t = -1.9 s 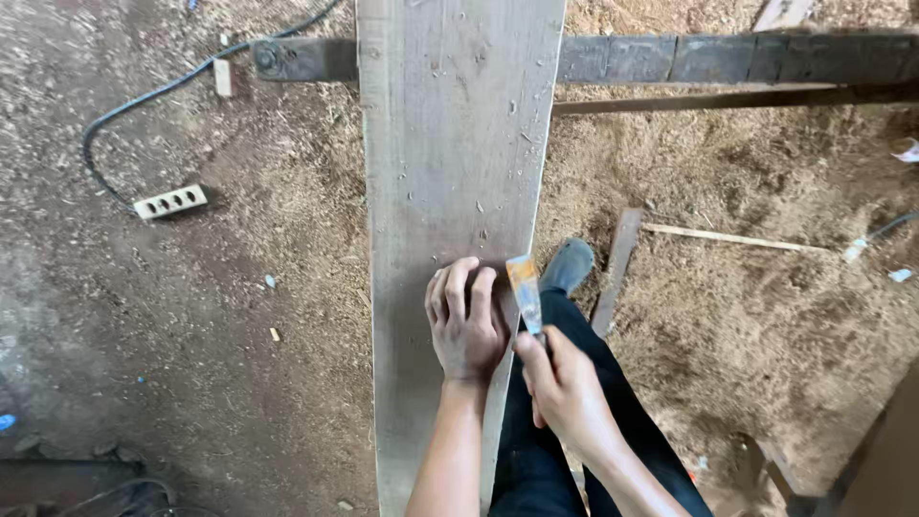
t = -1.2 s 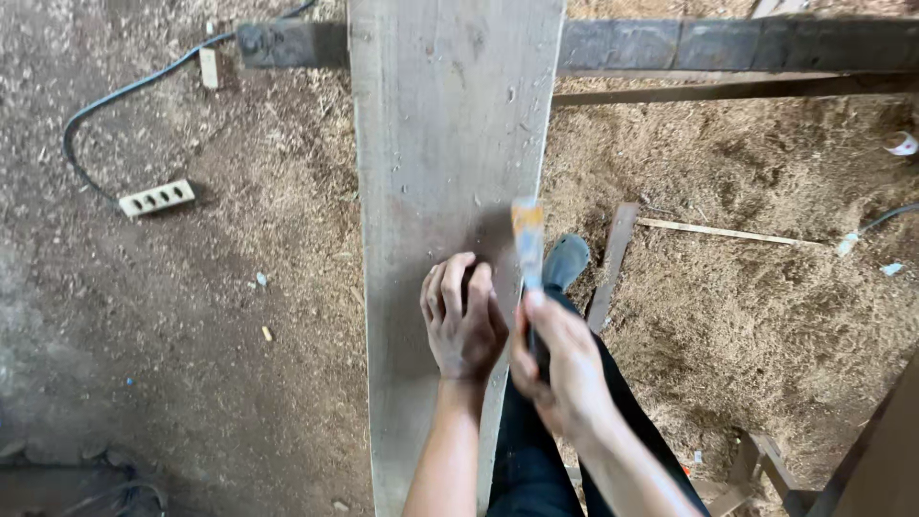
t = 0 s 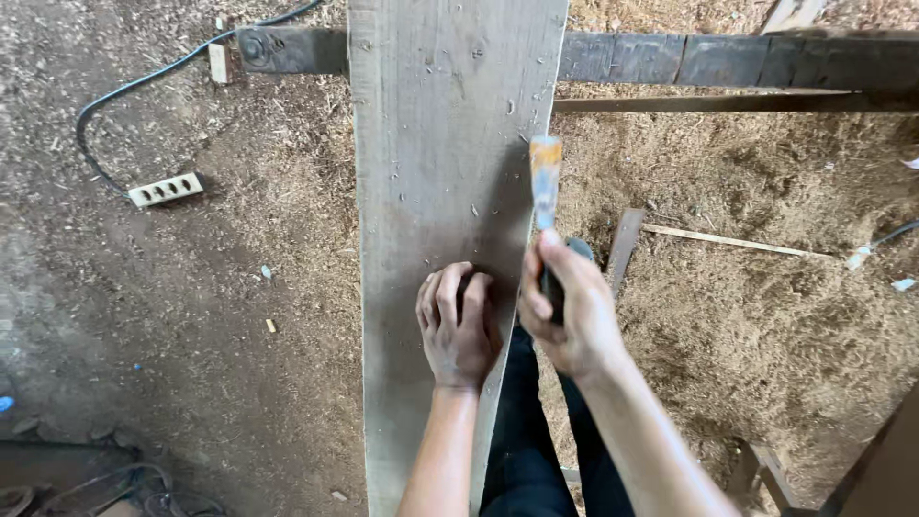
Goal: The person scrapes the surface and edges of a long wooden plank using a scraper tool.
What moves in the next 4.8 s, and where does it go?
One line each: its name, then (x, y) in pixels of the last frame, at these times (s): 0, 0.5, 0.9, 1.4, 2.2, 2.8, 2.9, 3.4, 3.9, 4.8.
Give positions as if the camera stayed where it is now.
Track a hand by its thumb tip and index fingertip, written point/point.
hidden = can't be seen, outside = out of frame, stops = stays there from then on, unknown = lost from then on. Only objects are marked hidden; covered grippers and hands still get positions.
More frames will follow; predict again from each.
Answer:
rusty metal scraper with dark handle: (546, 224) (555, 258) (551, 246) (552, 202) (533, 264) (538, 263) (544, 245) (528, 308) (548, 240) (568, 196)
long wooden plank: (445, 234) (445, 234) (445, 234) (445, 234) (445, 234) (445, 234) (445, 234) (445, 234) (445, 234) (454, 202)
left hand: (483, 295)/(482, 277) (480, 290)/(481, 274) (480, 289)/(481, 274) (480, 300)/(483, 277) (474, 296)/(480, 263) (475, 296)/(483, 263) (475, 297)/(482, 264) (476, 293)/(482, 261) (486, 296)/(484, 264) (490, 294)/(492, 258)
right hand: (550, 258)/(535, 289) (564, 242)/(554, 282) (559, 236)/(548, 275) (566, 232)/(551, 271) (540, 286)/(522, 319) (547, 285)/(528, 315) (546, 280)/(527, 314) (536, 297)/(517, 333) (553, 254)/(534, 292) (517, 215)/(541, 224)

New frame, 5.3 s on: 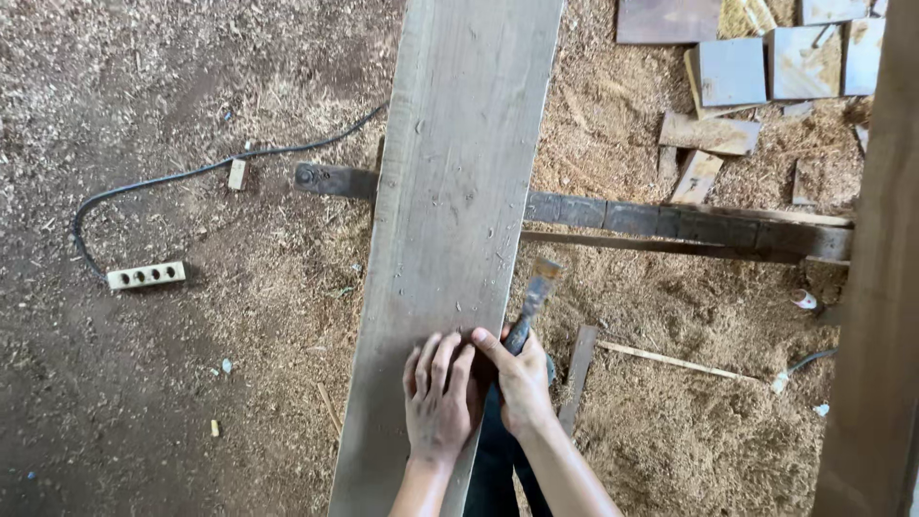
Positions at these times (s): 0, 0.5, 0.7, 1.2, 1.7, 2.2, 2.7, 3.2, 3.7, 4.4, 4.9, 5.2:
rusty metal scraper with dark handle: (527, 313) (514, 322) (516, 330) (521, 323) (521, 346) (512, 372) (513, 330) (529, 353) (496, 401) (478, 452) (487, 468) (502, 461)
long wooden plank: (445, 251) (435, 280) (438, 280) (441, 282) (436, 324) (445, 259) (432, 286) (436, 311) (435, 327) stops
left hand: (468, 373)/(468, 343) (466, 366)/(454, 324) (464, 382)/(452, 339) (466, 403)/(453, 364) (470, 392)/(459, 348) (465, 419)/(452, 378) (461, 376)/(451, 338) (455, 384)/(451, 345) stops
right hand: (481, 336)/(497, 341) (475, 334)/(479, 330) (473, 353)/(480, 347) (484, 345)/(501, 345) (481, 363)/(491, 364) (475, 388)/(486, 382) (473, 360)/(478, 348) (498, 383)/(501, 389) (501, 427)/(488, 451) (483, 461)/(471, 489) (488, 461)/(481, 495) (495, 462)/(482, 491)

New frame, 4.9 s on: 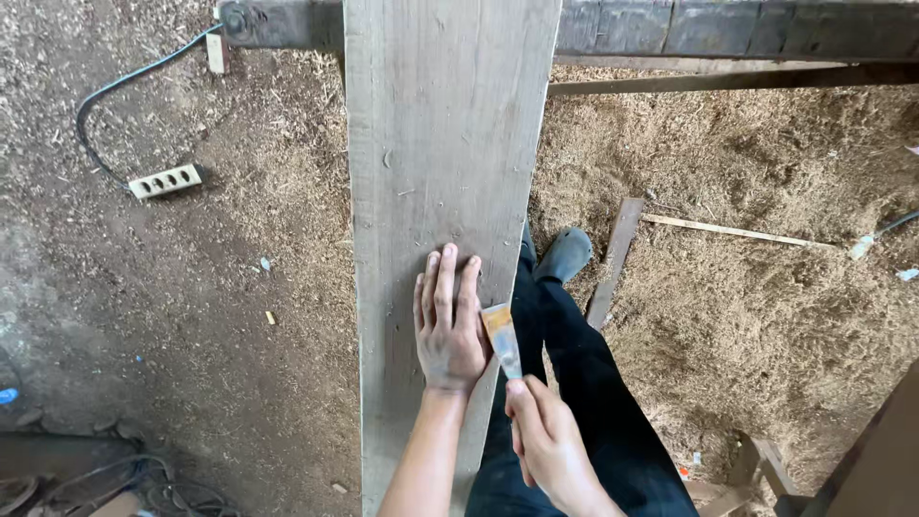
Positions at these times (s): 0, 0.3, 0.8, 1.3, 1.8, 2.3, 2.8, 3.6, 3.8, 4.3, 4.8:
rusty metal scraper with dark handle: (513, 373) (530, 367) (522, 309) (518, 359) (524, 307) (527, 328) (531, 330) (505, 334) (522, 340) (532, 308) (515, 323)
right hand: (514, 367)/(507, 399) (521, 369)/(508, 396) (528, 338)/(515, 368) (514, 364)/(504, 388) (528, 324)/(517, 356) (535, 335)/(524, 371) (535, 336)/(524, 370) (505, 351)/(505, 378) (524, 348)/(519, 378) (538, 319)/(523, 355) (519, 332)/(513, 368)

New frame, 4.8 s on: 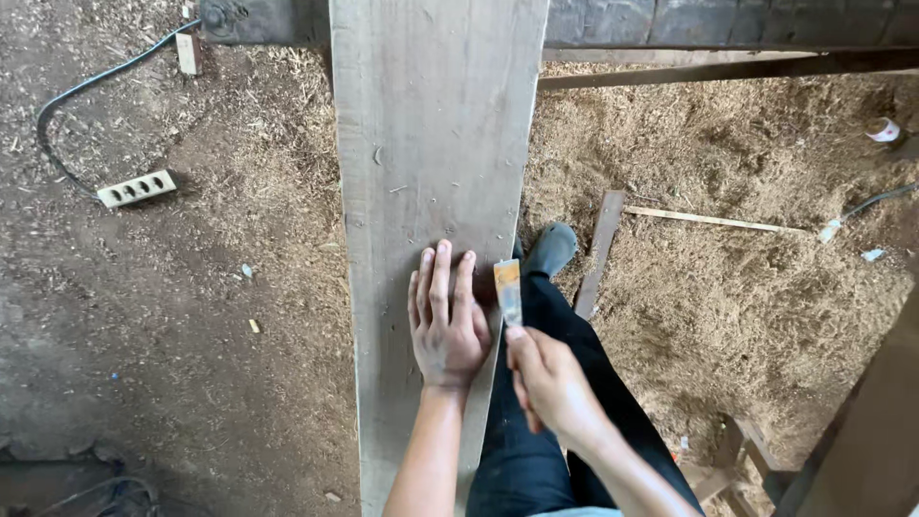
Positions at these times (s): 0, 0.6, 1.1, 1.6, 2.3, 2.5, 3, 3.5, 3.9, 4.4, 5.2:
rusty metal scraper with dark handle: (513, 325) (523, 328) (530, 294) (516, 317) (528, 259) (523, 312) (533, 243) (530, 288) (527, 279) (528, 236) (529, 252)
left hand: (467, 297)/(468, 257) (468, 296)/(467, 256) (463, 294)/(461, 255) (465, 297)/(464, 258) (468, 296)/(466, 256) (467, 293)/(468, 252) (470, 297)/(469, 257) (469, 293)/(470, 251) (469, 293)/(468, 252) (471, 296)/(467, 255) (488, 236)/(484, 200)
right hand: (518, 333)/(512, 369) (527, 330)/(519, 367) (534, 300)/(526, 339) (512, 324)/(507, 353) (526, 290)/(515, 321) (522, 299)/(514, 333) (536, 266)/(523, 300) (529, 279)/(522, 314) (535, 275)/(523, 312) (533, 245)/(520, 289) (535, 254)/(521, 293)

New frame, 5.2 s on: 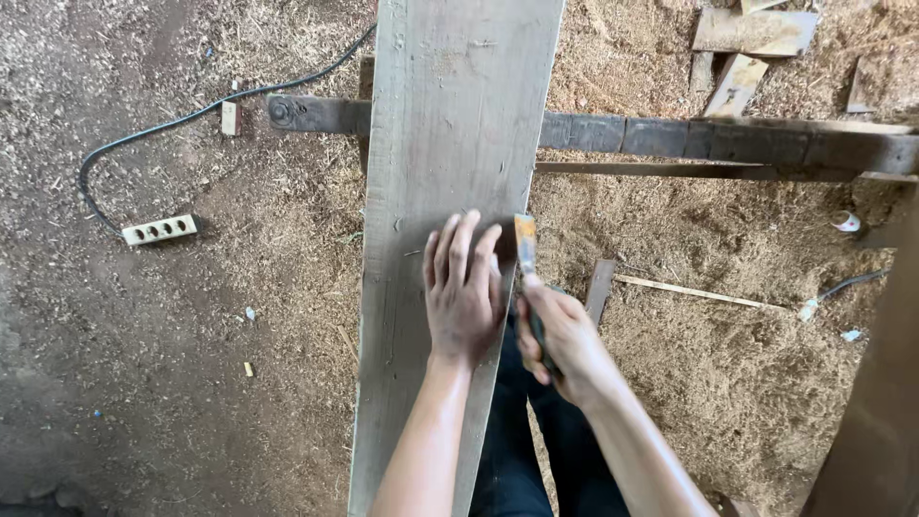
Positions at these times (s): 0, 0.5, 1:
rusty metal scraper with dark handle: (528, 279) (530, 297) (530, 252)

